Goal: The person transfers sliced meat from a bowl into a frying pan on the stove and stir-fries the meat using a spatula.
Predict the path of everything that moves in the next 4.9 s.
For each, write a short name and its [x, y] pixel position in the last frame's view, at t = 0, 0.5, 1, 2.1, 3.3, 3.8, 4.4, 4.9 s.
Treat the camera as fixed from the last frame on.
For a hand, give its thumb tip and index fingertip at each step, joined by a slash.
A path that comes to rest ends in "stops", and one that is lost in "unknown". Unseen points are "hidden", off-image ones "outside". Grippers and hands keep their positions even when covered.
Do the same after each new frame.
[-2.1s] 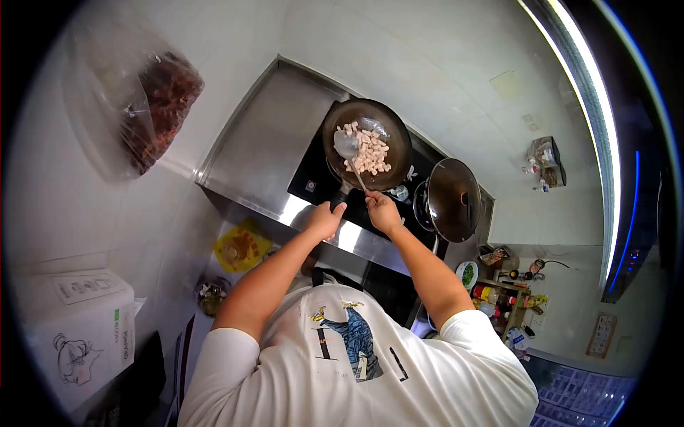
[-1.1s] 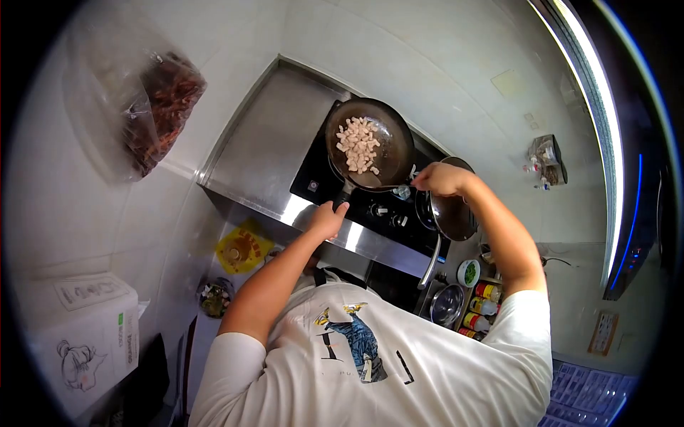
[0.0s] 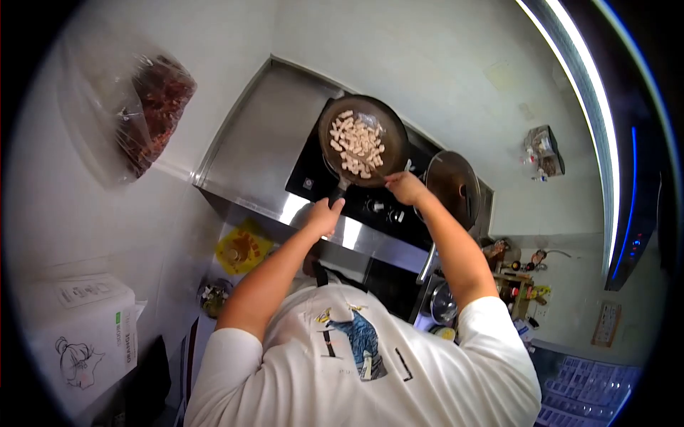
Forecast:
metal spatula: [370, 161] [378, 166] [383, 160] [359, 160] [384, 150] [371, 169] [377, 170] [367, 155]
left hand: [344, 200]/[335, 211] [342, 199]/[331, 207] [341, 199]/[329, 207] [341, 197]/[324, 196] [340, 198]/[331, 210] [341, 199]/[333, 211] [339, 196]/[330, 208] [338, 198]/[325, 203]
right hand: [392, 182]/[390, 179] [405, 184]/[402, 181] [412, 178]/[409, 177] [385, 189]/[383, 185] [394, 180]/[393, 176] [389, 193]/[388, 192] [392, 194]/[392, 193] [379, 180]/[377, 178]

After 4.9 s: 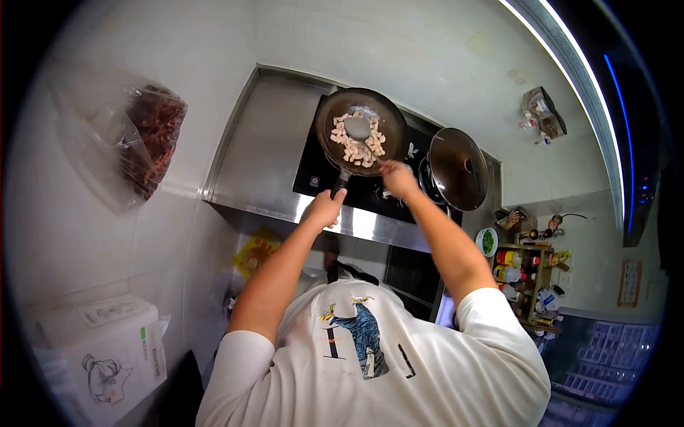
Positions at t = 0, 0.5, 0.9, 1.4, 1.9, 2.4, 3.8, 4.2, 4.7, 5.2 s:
metal spatula: [367, 144] [379, 152] [410, 139] [400, 129] [388, 150] [389, 131] [400, 152] [386, 141] [363, 147] [368, 156]
right hand: [382, 167]/[380, 166] [411, 168]/[410, 159] [450, 147]/[445, 141] [416, 152]/[414, 144] [414, 177]/[411, 171] [402, 153]/[402, 150] [435, 178]/[431, 172] [408, 163]/[407, 158] [386, 176]/[383, 170] [392, 181]/[389, 175]

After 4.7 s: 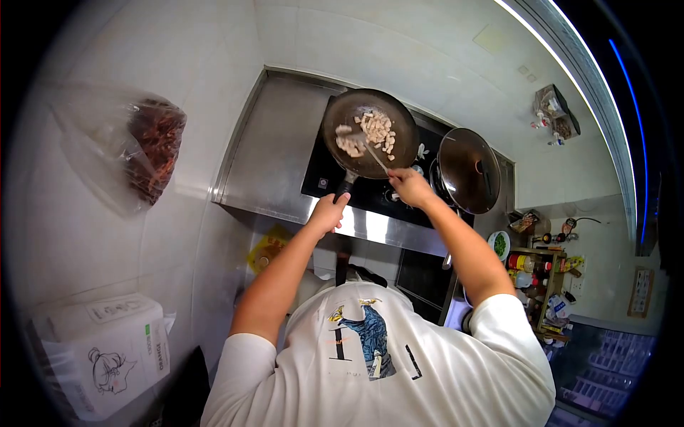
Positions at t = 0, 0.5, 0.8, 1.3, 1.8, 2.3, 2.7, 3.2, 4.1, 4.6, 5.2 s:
metal spatula: [370, 149] [374, 159] [370, 145] [393, 169] [387, 145] [395, 131] [395, 127] [397, 160] [382, 151] [389, 151] [399, 134]
left hand: [349, 194]/[344, 207] [348, 194]/[342, 208] [349, 194]/[337, 198] [348, 194]/[342, 208] [349, 194]/[343, 208] [350, 195]/[336, 198] [349, 195]/[335, 197] [349, 195]/[334, 196] [349, 194]/[343, 205] stops
right hand: [392, 178]/[390, 172] [398, 184]/[396, 178] [391, 173]/[389, 167] [426, 186]/[423, 181] [409, 165]/[407, 160] [422, 156]/[419, 146] [407, 134]/[405, 133] [434, 177]/[427, 169] [405, 179]/[403, 173] [416, 173]/[415, 168] [416, 159]/[415, 153]

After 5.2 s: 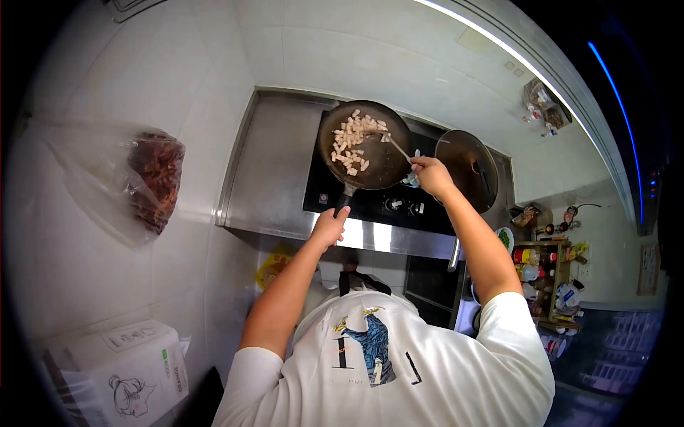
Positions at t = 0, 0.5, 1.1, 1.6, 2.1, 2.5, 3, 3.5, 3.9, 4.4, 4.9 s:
metal spatula: [393, 144] [360, 156] [369, 160] [373, 158] [388, 172] [417, 171] [408, 169] [385, 166] [371, 156] [376, 150] [395, 141]
left hand: [349, 207]/[344, 220] [349, 206]/[344, 219] [350, 208]/[333, 209] [350, 207]/[342, 218] [347, 207]/[341, 220] [349, 207]/[343, 221] [346, 206]/[340, 220] [346, 205]/[339, 220] [347, 205]/[340, 220] [348, 205]/[340, 220] [350, 206]/[338, 214]
right hand: [413, 166]/[411, 161] [376, 183]/[375, 178] [400, 181]/[396, 175] [402, 174]/[397, 168] [419, 183]/[413, 177] [455, 178]/[449, 173] [441, 169]/[437, 168] [417, 171]/[414, 170] [398, 173]/[395, 171] [402, 161]/[400, 156] [419, 157]/[415, 150]

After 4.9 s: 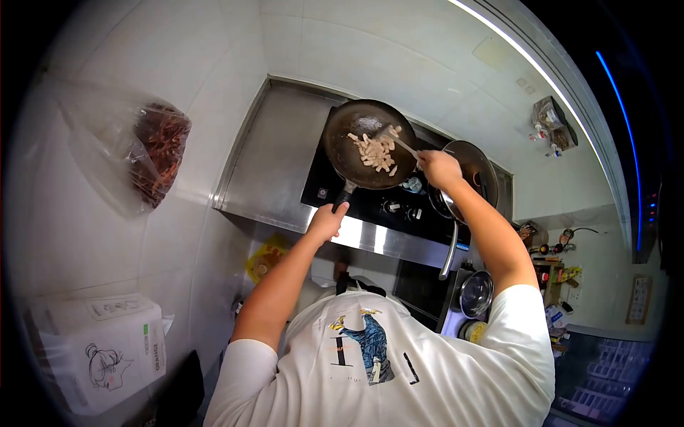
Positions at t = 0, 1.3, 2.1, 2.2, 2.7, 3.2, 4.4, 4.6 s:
metal spatula: [400, 143] [402, 157] [370, 139] [374, 147] [390, 158] [389, 165] [406, 155] [409, 146]
right hand: [422, 162]/[419, 154] [411, 181]/[413, 173] [392, 172]/[390, 173] [397, 173]/[396, 174] [417, 184]/[418, 183] [416, 188]/[415, 186] [439, 160]/[437, 161] [441, 157]/[439, 154]

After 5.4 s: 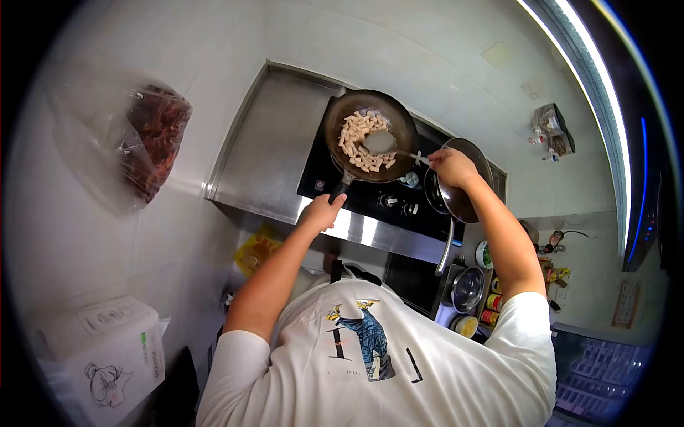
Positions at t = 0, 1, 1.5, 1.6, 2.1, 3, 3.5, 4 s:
metal spatula: [398, 151] [386, 151] [383, 154] [380, 153] [398, 156] [380, 150] [378, 152] [368, 174]
left hand: [345, 196]/[333, 209] [344, 196]/[334, 210] [344, 194]/[333, 207] [345, 195]/[334, 208] [332, 195]/[331, 210] [341, 194]/[339, 206] [341, 195]/[339, 206] [298, 238]/[305, 247]
right hand: [430, 162]/[429, 160] [416, 167]/[415, 163] [407, 173]/[405, 170] [405, 174]/[404, 171] [418, 194]/[415, 196] [405, 171]/[405, 170] [402, 176]/[402, 176] [392, 191]/[388, 193]

